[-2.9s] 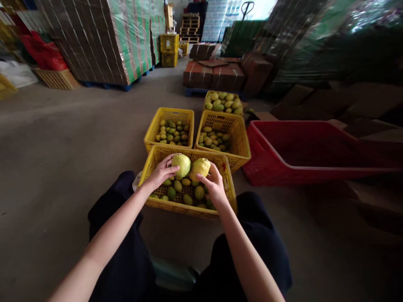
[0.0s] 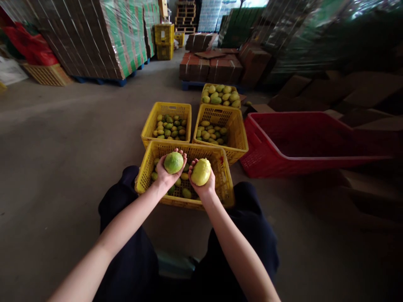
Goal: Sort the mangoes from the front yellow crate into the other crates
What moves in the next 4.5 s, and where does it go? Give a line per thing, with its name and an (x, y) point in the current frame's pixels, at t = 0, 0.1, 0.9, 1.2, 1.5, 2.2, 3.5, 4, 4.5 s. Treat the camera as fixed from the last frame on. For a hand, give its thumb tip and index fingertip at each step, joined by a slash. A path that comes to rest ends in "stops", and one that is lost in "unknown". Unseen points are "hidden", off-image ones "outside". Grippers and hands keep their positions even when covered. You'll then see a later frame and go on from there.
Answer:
round green mango: (173, 162) (174, 162) (174, 163) (175, 162) (176, 165) (175, 165) (156, 234) hidden hidden
smooth yellow mango: (201, 172) (201, 172) (198, 173) (198, 170) (200, 170) (200, 170) (218, 174) (211, 179) (192, 224)
left hand: (169, 155)/(175, 147) (168, 155)/(175, 147) (169, 155)/(174, 147) (169, 156)/(175, 150) (170, 155)/(173, 152) (170, 155)/(175, 150) (169, 221)/(164, 225) (161, 188)/(160, 189) (149, 197)/(151, 191)
right hand: (205, 163)/(198, 159) (205, 163)/(197, 159) (203, 161)/(193, 159) (202, 163)/(194, 160) (205, 161)/(198, 152) (205, 161)/(197, 155) (223, 165)/(218, 161) (213, 170)/(208, 169) (187, 207)/(187, 210)

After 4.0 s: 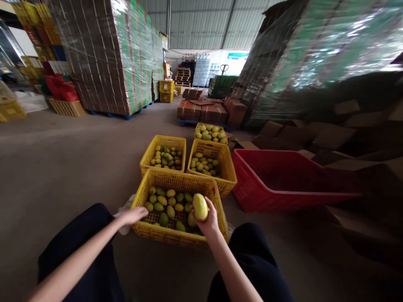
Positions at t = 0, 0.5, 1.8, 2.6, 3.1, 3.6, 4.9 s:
smooth yellow mango: (200, 207) (182, 259) hidden hidden hidden hidden hidden
large bumpy yellow-green mango: (191, 220) (191, 220) (191, 220) (191, 220) (191, 220) (191, 220) (214, 184)
left hand: (152, 215)/(151, 217) (139, 226)/(142, 220) (158, 216)/(159, 212) (160, 217)/(158, 217) (160, 216)/(157, 217) (156, 215)/(153, 217) (154, 222)/(152, 222)
right hand: (201, 198)/(197, 197) (177, 239)/(177, 241) (188, 209)/(187, 208) unknown

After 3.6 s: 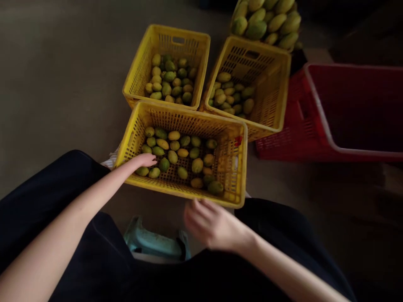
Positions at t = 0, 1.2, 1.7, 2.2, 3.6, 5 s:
large bumpy yellow-green mango: (197, 165) (266, 144) (262, 179) (259, 170) (217, 171) (212, 168)
small yellow-green mango: (183, 173) (183, 173) (183, 173) hidden (175, 172) (171, 161)
left hand: (157, 162)/(154, 163) (155, 170)/(153, 168) unknown
right hand: (187, 213)/(184, 206) (285, 131)/(244, 123) (284, 162)/(268, 157) (290, 153)/(284, 154) (203, 187)/(221, 155) (220, 144)/(195, 159)

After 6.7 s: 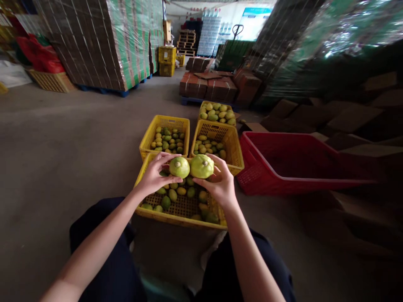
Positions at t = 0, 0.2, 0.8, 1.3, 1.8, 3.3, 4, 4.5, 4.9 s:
large bumpy yellow-green mango: (201, 167) (200, 166) (195, 165) (190, 176) (184, 182) (190, 181) (194, 181) (189, 191) (188, 190)
small yellow-green mango: (179, 168) (177, 162) (175, 162) (173, 173) (166, 174) (166, 176) (165, 176) (168, 188) (168, 186)
left hand: (182, 179)/(179, 156) (173, 164)/(171, 155) (171, 158)/(170, 157) (173, 158)/(180, 162) (163, 162)/(172, 161) (162, 167)/(167, 165) (162, 162)/(170, 167) (164, 174)/(172, 182) (163, 172)/(176, 179)

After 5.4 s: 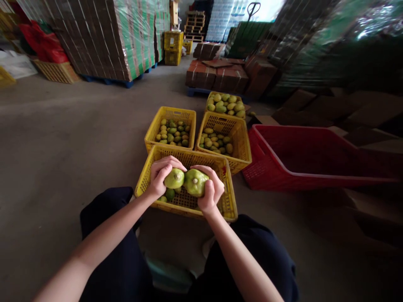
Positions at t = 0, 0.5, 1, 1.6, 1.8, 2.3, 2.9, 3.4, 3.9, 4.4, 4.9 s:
small yellow-green mango: (174, 179) (175, 178) (173, 173) (174, 171) stops
left hand: (169, 163)/(175, 171) (168, 161)/(172, 167) (172, 155)/(167, 155) stops
right hand: (208, 178)/(193, 169) (208, 179)/(192, 169) (207, 175)/(192, 168) (207, 175)/(192, 167) (207, 175)/(192, 167) (207, 175)/(192, 167) (207, 174)/(193, 167) (207, 173)/(193, 167) stops

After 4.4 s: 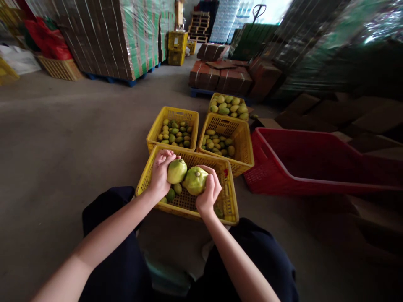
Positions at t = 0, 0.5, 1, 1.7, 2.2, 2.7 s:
large bumpy yellow-green mango: (195, 180) (194, 180) (193, 176) (202, 176) (221, 191) (208, 214)
small yellow-green mango: (177, 171) (176, 171) (175, 169) (175, 172) (181, 203) hidden
left hand: (177, 156)/(169, 157) (176, 157)/(170, 157) (172, 156)/(175, 155) (174, 158)/(180, 156) (188, 182)/(189, 186) (177, 195)/(177, 189)
right hand: (210, 175)/(196, 169) (209, 173)/(196, 169) (204, 164)/(195, 166) (209, 163)/(197, 161) (228, 182)/(219, 182) (211, 202)/(204, 209)

